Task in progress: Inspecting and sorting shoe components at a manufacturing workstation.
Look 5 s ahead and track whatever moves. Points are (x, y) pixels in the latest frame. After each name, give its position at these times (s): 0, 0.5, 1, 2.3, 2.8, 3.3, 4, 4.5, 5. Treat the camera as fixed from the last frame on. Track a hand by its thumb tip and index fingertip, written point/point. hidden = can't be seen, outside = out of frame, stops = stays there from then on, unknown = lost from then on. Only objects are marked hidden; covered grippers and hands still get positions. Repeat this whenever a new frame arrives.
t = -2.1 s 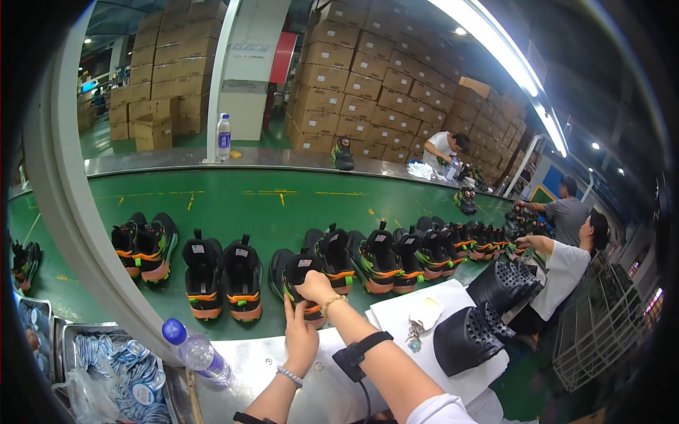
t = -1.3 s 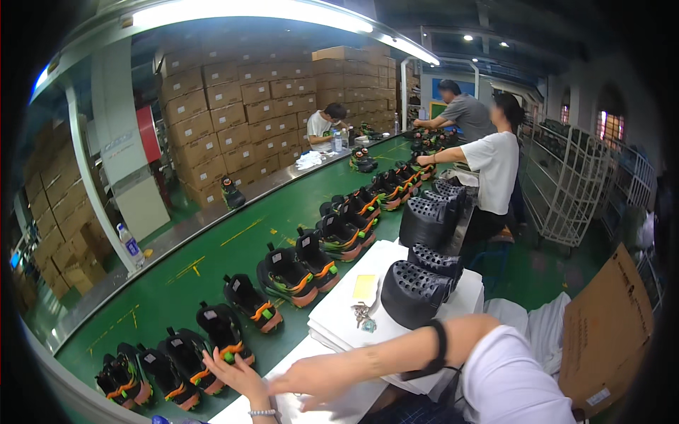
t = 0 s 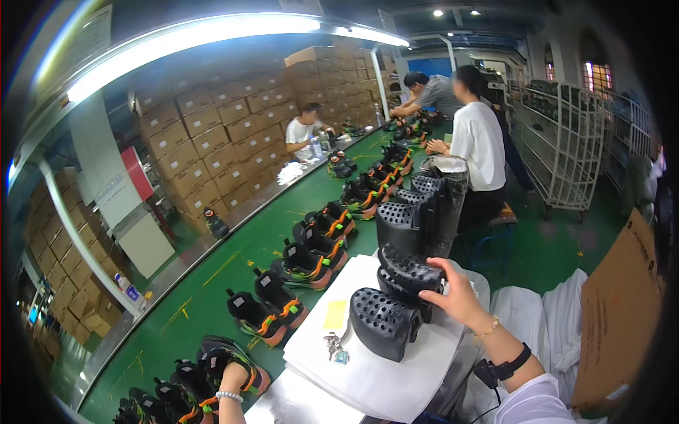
black sneaker with orange and green trim: (233, 364) (237, 360) (248, 356) (226, 372) (221, 371) (220, 372) (208, 370) (203, 377) (203, 377)
black sneaker with orange and green trim: (256, 318) (256, 318) (256, 318) (256, 318) (256, 318) (256, 318) (256, 318) (246, 336) (235, 361)
black perforated plastic shoe insert: (410, 267) (332, 328) (315, 383) hidden hidden hidden hidden hidden hidden
black perforated plastic shoe insert: (383, 313) (383, 313) (383, 313) (383, 313) (383, 313) (383, 313) (383, 313) (383, 313) (389, 292)
left hand: (231, 366)/(233, 366) (243, 374)/(245, 376) (261, 361)/(257, 364) (258, 386)/(236, 378) (255, 387)/(234, 380) (257, 388)/(237, 381) (234, 385)/(218, 375) (251, 340)/(251, 340) (242, 356)/(240, 354)
right hand: (423, 294)/(432, 262) (367, 356)/(354, 305) (360, 403)/(337, 359) (225, 364)/(225, 363) (224, 362)/(226, 362) (225, 366)/(226, 363) (269, 372)/(255, 356) (412, 301)/(412, 284) (405, 302)/(407, 284)

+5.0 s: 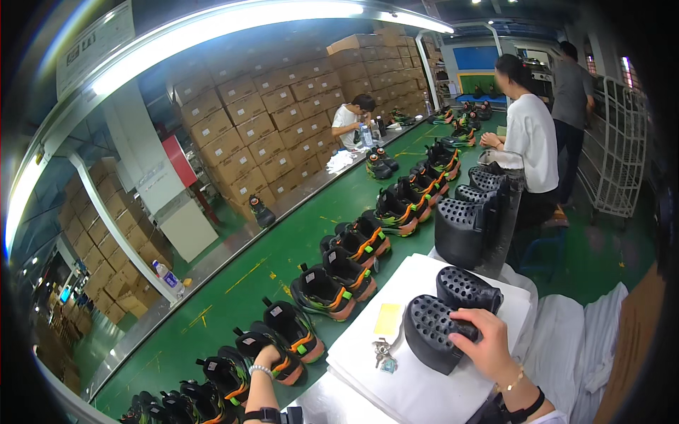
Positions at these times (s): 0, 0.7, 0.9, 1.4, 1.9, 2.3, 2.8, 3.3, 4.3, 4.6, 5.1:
black sneaker with orange and green trim: (271, 355) (288, 353) (284, 354) (275, 357) (277, 348) (276, 350) (264, 359) (245, 373) stops
black sneaker with orange and green trim: (294, 329) (294, 329) (294, 329) (294, 329) (294, 329) (294, 329) (294, 329) (294, 337) (294, 350) (294, 347) (283, 349)
black perforated plastic shoe insert: (439, 321) (456, 316) (458, 287) hidden hidden hidden hidden hidden hidden hidden hidden
black perforated plastic shoe insert: (468, 288) (468, 288) (468, 288) (468, 288) (468, 288) (468, 288) (468, 288) (490, 274) (504, 233) (323, 324) hidden
left hand: (279, 351)/(277, 348) (305, 356)/(304, 355) (290, 357)/(290, 352) (309, 376)/(275, 364) (305, 375)/(281, 364) (291, 374)/(279, 362) (285, 377)/(266, 368) (295, 335)/(295, 334) (307, 363)/(307, 364) (312, 350)/(310, 351) (323, 375)/(303, 365)
right hand: (454, 336)/(460, 316) (466, 336)/(491, 318) (467, 320)/(495, 296) (285, 353)/(295, 340) (284, 347)/(286, 347) (279, 349)/(282, 346) (303, 419)/(280, 390) (498, 290)/(508, 264) (514, 272)/(525, 230) (345, 340)/(353, 307) (296, 357)/(298, 343)

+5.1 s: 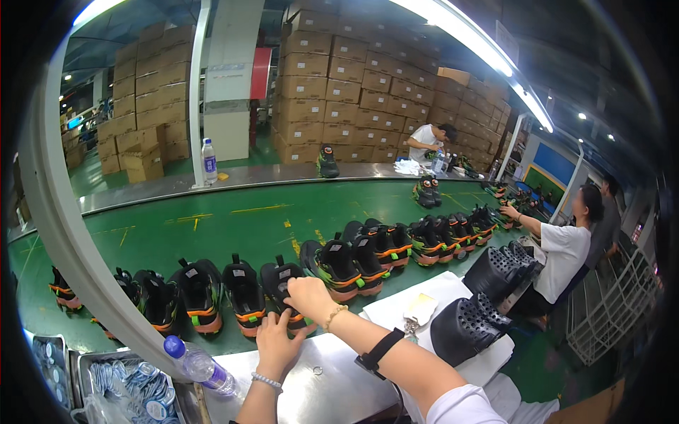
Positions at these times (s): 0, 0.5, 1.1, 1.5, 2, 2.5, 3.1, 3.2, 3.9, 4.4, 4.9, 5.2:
black sneaker with orange and green trim: (333, 269) (333, 269) (333, 269) (333, 269) (315, 272) (285, 287) (314, 292) (321, 290) (336, 288) (331, 284) (334, 282) (343, 276)
black perforated plastic shoe insert: (476, 322) (476, 322) (476, 322) (476, 322) (476, 322) (486, 307) (485, 314) (492, 310) hidden hidden hidden hidden
left hand: (302, 331)/(288, 312) (303, 327)/(288, 312) (292, 324)/(277, 307) (303, 312)/(304, 299) (317, 275)/(311, 274) (298, 293)/(294, 287) (317, 300)/(314, 302) (323, 297)/(320, 299) (329, 317)/(304, 298) (335, 318)/(319, 301) (334, 320)/(327, 303) (324, 314)/(313, 299)
right hand: (286, 302)/(296, 290) (288, 290)/(289, 287) (278, 294)/(280, 287) (498, 310)/(500, 298) (477, 336)/(483, 329) (474, 335)/(487, 319) (483, 336)/(499, 324) (490, 331)/(506, 320) (336, 291)/(348, 279) (321, 287)/(324, 286) (315, 285)/(318, 281) (314, 300)/(317, 284)

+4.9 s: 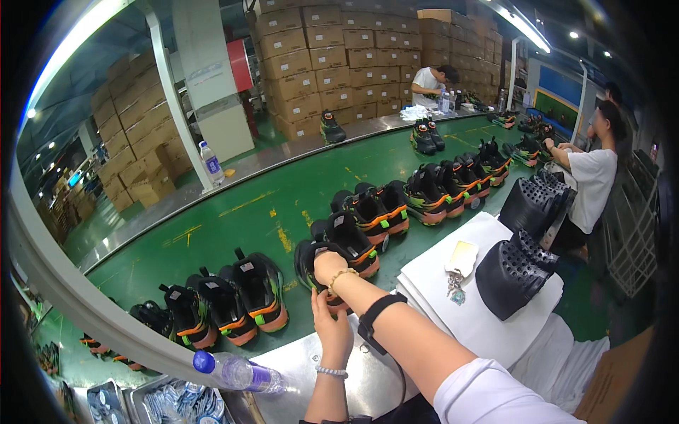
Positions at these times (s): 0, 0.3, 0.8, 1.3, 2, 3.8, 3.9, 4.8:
black sneaker with orange and green trim: (350, 243) (350, 243) (353, 243) (321, 258) (301, 268) (348, 263) stops
black perforated plastic shoe insert: (534, 250) (534, 250) (534, 250) (540, 248) (526, 209) hidden hidden hidden
left hand: (340, 307)/(329, 291) (329, 304)/(313, 290) (344, 250)/(346, 247) (326, 262)/(321, 265) (346, 281)/(343, 283) (363, 304)/(352, 288) (372, 310)/(363, 291) (384, 325)/(377, 302)
right hand: (319, 271)/(322, 266) (313, 291)/(315, 273) (539, 263)/(564, 218) (536, 278)/(546, 253) (534, 244)/(542, 213) (375, 240)/(363, 236) (396, 236)/(378, 232) (393, 259)/(368, 271)

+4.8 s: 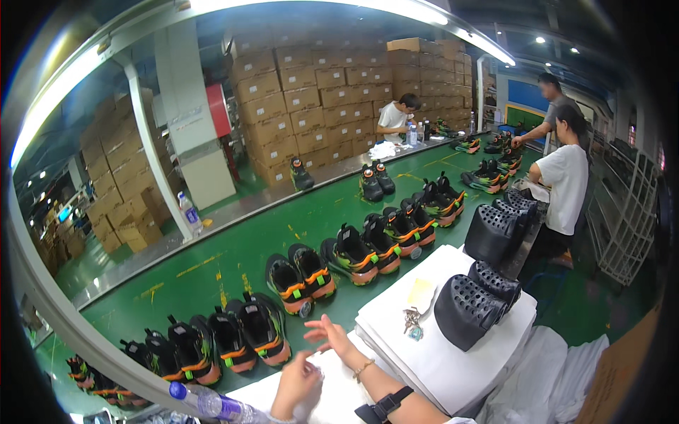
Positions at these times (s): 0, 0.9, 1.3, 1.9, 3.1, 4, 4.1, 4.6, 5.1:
black sneaker with orange and green trim: (351, 255) (351, 255) (351, 255) (351, 255) (351, 255) (354, 251) (353, 252) (355, 273) (307, 290)
left hand: (320, 376)/(312, 354) (304, 346)/(293, 332) (315, 345)/(304, 333) (324, 340)/(316, 330) (271, 345)/(242, 333) (374, 267)/(359, 257) (371, 267)/(354, 264) (339, 276)/(339, 274) (313, 294)/(310, 294)
right hand: (324, 314)/(306, 325) (322, 323)/(297, 342) (312, 339)/(293, 344) (313, 344)/(304, 324) (533, 272)/(545, 249) (482, 296)/(496, 280) (482, 296)/(497, 277) (481, 298)/(517, 262) (482, 301)/(505, 266)

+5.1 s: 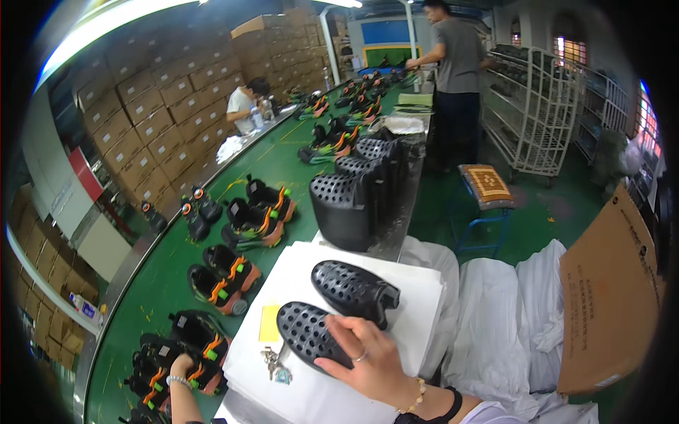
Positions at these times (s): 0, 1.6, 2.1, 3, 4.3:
black sneaker with orange and green trim: (182, 361) (184, 372) (184, 368) (185, 364) (162, 380)
black perforated plastic shoe insert: (314, 334) (291, 297) hidden hidden hidden
black perforated plastic shoe insert: (352, 287) (352, 287) (352, 287) (352, 287) (361, 261)
left hand: (194, 357)/(194, 356) (209, 399)/(186, 390) (220, 385)/(186, 383) (221, 387)/(199, 381) (199, 349)/(199, 345)
right hand: (321, 362)/(330, 316) (302, 334)/(343, 299) (184, 370)/(182, 349) (192, 365)/(194, 361) (376, 277)/(386, 248)

